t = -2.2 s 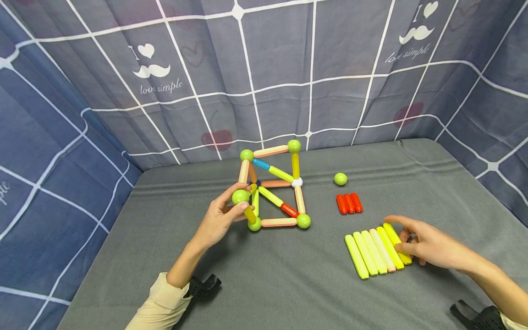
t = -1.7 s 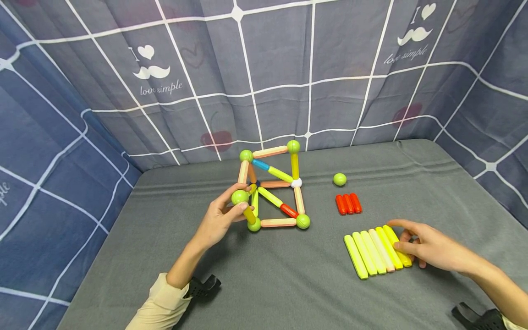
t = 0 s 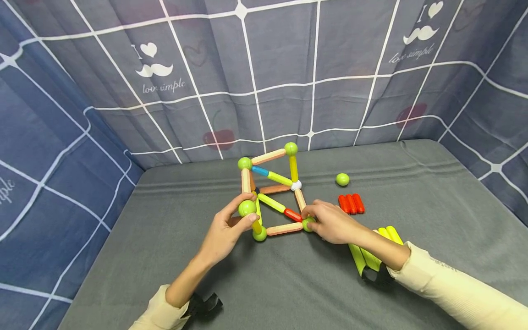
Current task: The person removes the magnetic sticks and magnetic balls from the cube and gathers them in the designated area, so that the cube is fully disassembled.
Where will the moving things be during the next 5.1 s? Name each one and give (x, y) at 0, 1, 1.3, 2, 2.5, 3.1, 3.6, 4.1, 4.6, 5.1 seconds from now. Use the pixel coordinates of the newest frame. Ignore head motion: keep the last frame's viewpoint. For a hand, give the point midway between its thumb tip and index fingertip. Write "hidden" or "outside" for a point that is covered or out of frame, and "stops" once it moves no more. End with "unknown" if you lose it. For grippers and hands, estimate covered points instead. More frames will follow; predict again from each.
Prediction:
magnetic stick-and-ball cube frame: (274, 192) (269, 200) (270, 200) (265, 203) (264, 208) (273, 214) stops
green magnetic ball: (248, 209) (256, 222) (256, 223) (261, 229) (287, 226) (306, 226) (309, 223) (307, 219) (308, 219) (310, 216)
long yellow magnetic stick: (256, 225) (259, 238) (260, 238) (264, 242) (285, 239) (298, 240) (302, 233) stops
long pale pink magnetic stick: (246, 182) (246, 200) (245, 199) (245, 208) (260, 215) (273, 222) stops
long yellow magnetic stick: hidden hidden hidden (246, 220) (254, 226) (265, 236) stops
left hand: (253, 207) (240, 194) (230, 177) (231, 186) (239, 198) (249, 211) stops
right hand: (305, 225) (306, 224) (306, 225) (303, 216) (299, 201) (302, 196) (295, 230) (296, 224) (296, 224) (300, 219)

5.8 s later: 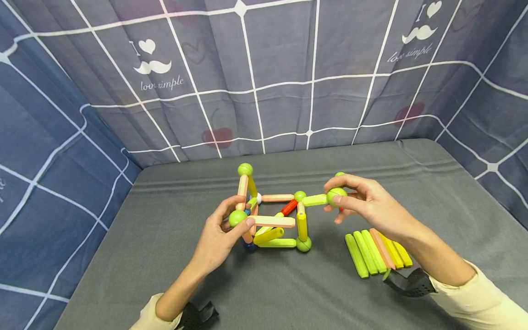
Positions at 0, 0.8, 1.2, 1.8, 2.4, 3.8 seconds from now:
green magnetic ball: (337, 197) (378, 193) (377, 197) (377, 195) (372, 195) (354, 177)
short lime-green magnetic stick: (315, 200) (368, 191) (367, 194) (366, 199) stops
right hand: (328, 197) (370, 194) (369, 199) (368, 196) (364, 195) (353, 175)

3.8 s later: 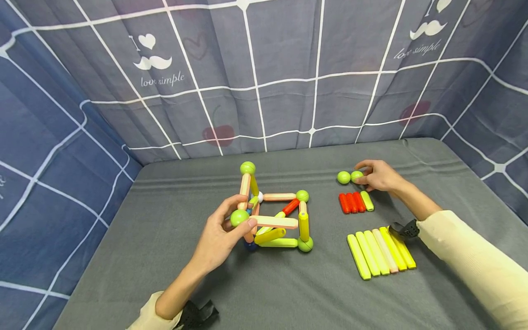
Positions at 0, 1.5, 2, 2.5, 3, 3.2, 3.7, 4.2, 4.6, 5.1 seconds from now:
long yellow magnetic stick: (304, 226) (304, 225) (314, 224) (359, 232) (406, 235) (411, 241) (411, 248) (416, 257) stops
right hand: (356, 175) (300, 234) (311, 233) (353, 221) (397, 222) (400, 228) (401, 233) (391, 224) (335, 223) (281, 227)

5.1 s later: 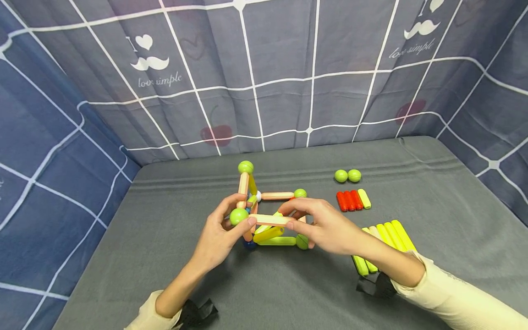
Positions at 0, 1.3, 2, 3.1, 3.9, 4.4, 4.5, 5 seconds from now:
long pale pink magnetic stick: (272, 220) (273, 212) (272, 222) (328, 217) (358, 209) (379, 211) (388, 213) (406, 222)
right hand: (278, 225) (279, 213) (275, 229) (334, 220) (357, 215) (381, 213) (386, 214) (405, 223)

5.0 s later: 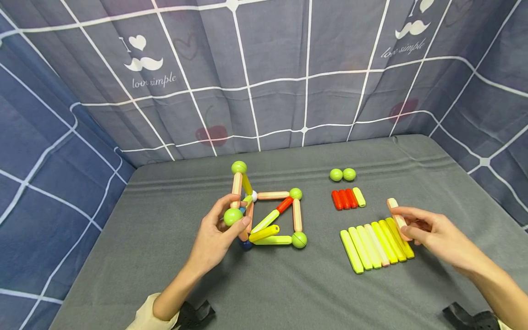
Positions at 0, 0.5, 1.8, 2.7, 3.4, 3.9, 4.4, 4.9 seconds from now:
long pale pink magnetic stick: (399, 219) (409, 230) (404, 231) stops
long yellow magnetic stick: (265, 233) (265, 233) (265, 233) (264, 233) (270, 231) (308, 227) (348, 223) (386, 226)
right hand: (398, 220) (407, 232) (346, 228) (268, 235) (277, 232) (313, 217) (352, 212) (387, 211)

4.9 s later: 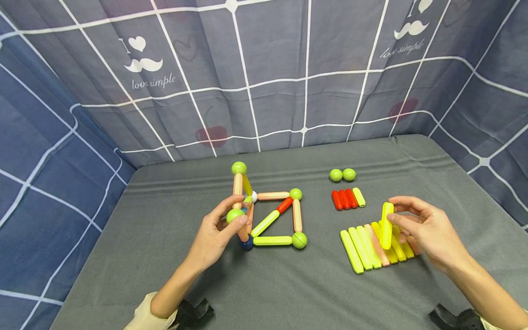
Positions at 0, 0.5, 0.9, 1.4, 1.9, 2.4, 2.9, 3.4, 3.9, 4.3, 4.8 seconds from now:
magnetic stick-and-ball cube frame: (266, 212) (266, 211) (267, 211) (267, 211) (266, 211) (267, 212) (265, 214) (263, 222) stops
long yellow magnetic stick: (386, 225) (414, 225) (416, 231) stops
left hand: (243, 209) (243, 209) (242, 209) (242, 209) (243, 209) (245, 211) (244, 214) (247, 222) (242, 210) (233, 204) (230, 197)
right hand: (387, 211) (414, 209) (410, 216) (410, 218) (408, 216) (344, 229) (298, 245) (304, 231) (303, 227) stops

